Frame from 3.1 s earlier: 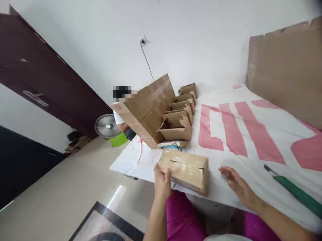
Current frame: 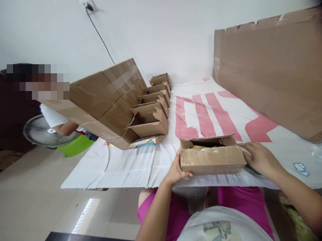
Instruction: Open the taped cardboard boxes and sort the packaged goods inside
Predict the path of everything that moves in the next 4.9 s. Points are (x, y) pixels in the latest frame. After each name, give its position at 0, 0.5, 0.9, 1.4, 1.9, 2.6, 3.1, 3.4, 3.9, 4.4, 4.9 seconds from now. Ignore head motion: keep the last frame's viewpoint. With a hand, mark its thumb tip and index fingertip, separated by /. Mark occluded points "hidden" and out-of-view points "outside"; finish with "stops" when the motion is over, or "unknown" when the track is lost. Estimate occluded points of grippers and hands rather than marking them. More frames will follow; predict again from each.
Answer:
small taped cardboard box: (212, 155) (211, 155) (212, 156) (211, 156) (210, 154) (211, 154) (211, 152) (207, 152) (206, 152) stops
green utility knife: (252, 168) (247, 153) (246, 171) (239, 166) (231, 164) (232, 159) (237, 163) (239, 166) (229, 161) (227, 159) (236, 146)
left hand: (193, 176)/(181, 148) (192, 176)/(182, 149) (198, 168)/(197, 154) (208, 167)/(204, 154) (208, 165)/(204, 155) (205, 152)/(205, 147) (206, 145)/(205, 147) (204, 143)/(204, 144) (205, 143)/(204, 147) (206, 147)/(205, 148) (208, 144)/(208, 146)
right hand: (242, 150)/(237, 145) (246, 154)/(243, 146) (254, 178)/(238, 162) (244, 170)/(233, 157) (235, 171)/(227, 155) (234, 164)/(227, 151) (240, 169)/(232, 155) (245, 172)/(233, 157) (233, 166)/(226, 152) (232, 164)/(225, 151) (235, 150)/(232, 137)

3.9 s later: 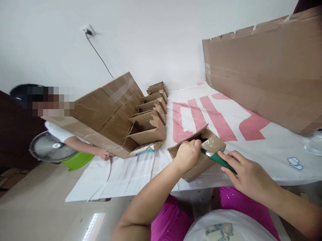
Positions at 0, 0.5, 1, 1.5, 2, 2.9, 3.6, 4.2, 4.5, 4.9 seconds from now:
small taped cardboard box: (200, 154) (201, 154) (201, 153) (197, 155) (198, 159) (204, 162) (197, 157) (186, 158) (178, 160) (181, 162)
green utility knife: (220, 161) (219, 158) (226, 145) (224, 147) (217, 136) (243, 125) (263, 176) (252, 150) (243, 150) (247, 153)
left hand: (198, 146)/(198, 149) (200, 149)/(199, 150) (202, 146)/(202, 148) (200, 143)/(201, 145) (203, 140)/(202, 137) (206, 151)/(203, 147) (191, 150)/(191, 146) (192, 159)/(192, 161) (188, 160)/(185, 155) (190, 163)/(180, 142)
right hand: (225, 165)/(218, 152) (224, 163)/(217, 151) (227, 149)/(222, 138) (225, 152)/(220, 140) (213, 146)/(214, 130) (236, 130)/(241, 122) (267, 181)/(260, 175) (249, 154)/(251, 148) (242, 151)/(242, 148) (232, 139)/(229, 136)

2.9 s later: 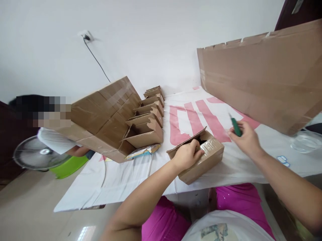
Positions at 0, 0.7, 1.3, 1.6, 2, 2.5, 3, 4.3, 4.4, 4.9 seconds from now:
small taped cardboard box: (199, 157) (192, 150) (183, 155) (175, 156) (178, 158) (180, 164) (188, 164) (179, 139) (180, 133) (173, 129)
green utility knife: (235, 126) (256, 174) (245, 150) (237, 150) (240, 153) stops
yellow snack box: hidden hidden hidden hidden (189, 152) (189, 152) (198, 159) (194, 161) (193, 158) (195, 155)
left hand: (202, 151)/(199, 148) (188, 150)/(188, 146) (189, 160)/(189, 162) (185, 160)/(182, 156) (187, 163)/(177, 143) (185, 168)/(180, 151) (187, 188)/(186, 150) (174, 142)/(172, 123) (173, 139)/(173, 123) (186, 162)/(183, 151)
right hand: (229, 131)/(233, 124) (260, 179)/(253, 173) (243, 154)/(244, 148) (236, 151)/(236, 148) (226, 140)/(223, 137) (209, 164)/(219, 168) (211, 168)/(200, 152) (210, 161)/(201, 147) (205, 159)/(198, 147) (205, 158)/(203, 148)

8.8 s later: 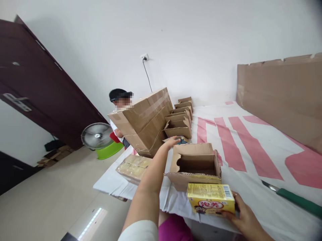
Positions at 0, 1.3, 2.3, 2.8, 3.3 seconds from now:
small taped cardboard box: (195, 169) (177, 140) stops
yellow snack box: (211, 199) (211, 198) (213, 199) (179, 157) (177, 153)
right hand: (223, 210)/(223, 193) (223, 210)/(224, 193) (224, 208)/(224, 192) (226, 206)/(224, 197) (226, 208)/(224, 201)

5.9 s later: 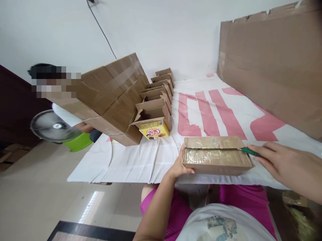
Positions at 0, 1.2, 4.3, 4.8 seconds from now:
small taped cardboard box: (216, 155) (215, 163) (207, 148) (211, 128)
green utility knife: (252, 153) (273, 163) stops
left hand: (195, 175)/(187, 143) (196, 170)/(188, 144) (185, 154)/(184, 145) (197, 148)/(175, 126)
right hand: (257, 156)/(249, 146) (248, 171)/(254, 180) (224, 157)/(224, 146) (223, 140)/(221, 137)

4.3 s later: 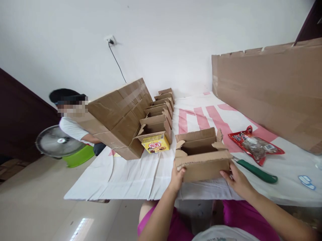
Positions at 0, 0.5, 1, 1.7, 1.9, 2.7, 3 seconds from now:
small taped cardboard box: (202, 157) (204, 140) (197, 134) (203, 135) stops
red snack pouch: (255, 145) (255, 145) (255, 145) (250, 145) (250, 132) (202, 122) (203, 171)
left hand: (184, 166)/(184, 157) (195, 159)/(176, 139) unknown
right hand: (222, 169)/(221, 158) (220, 152)/(218, 149) (220, 150)/(219, 144) (253, 143)/(260, 144) (257, 136)/(262, 133) (210, 126)/(210, 116) (213, 170)/(208, 162)

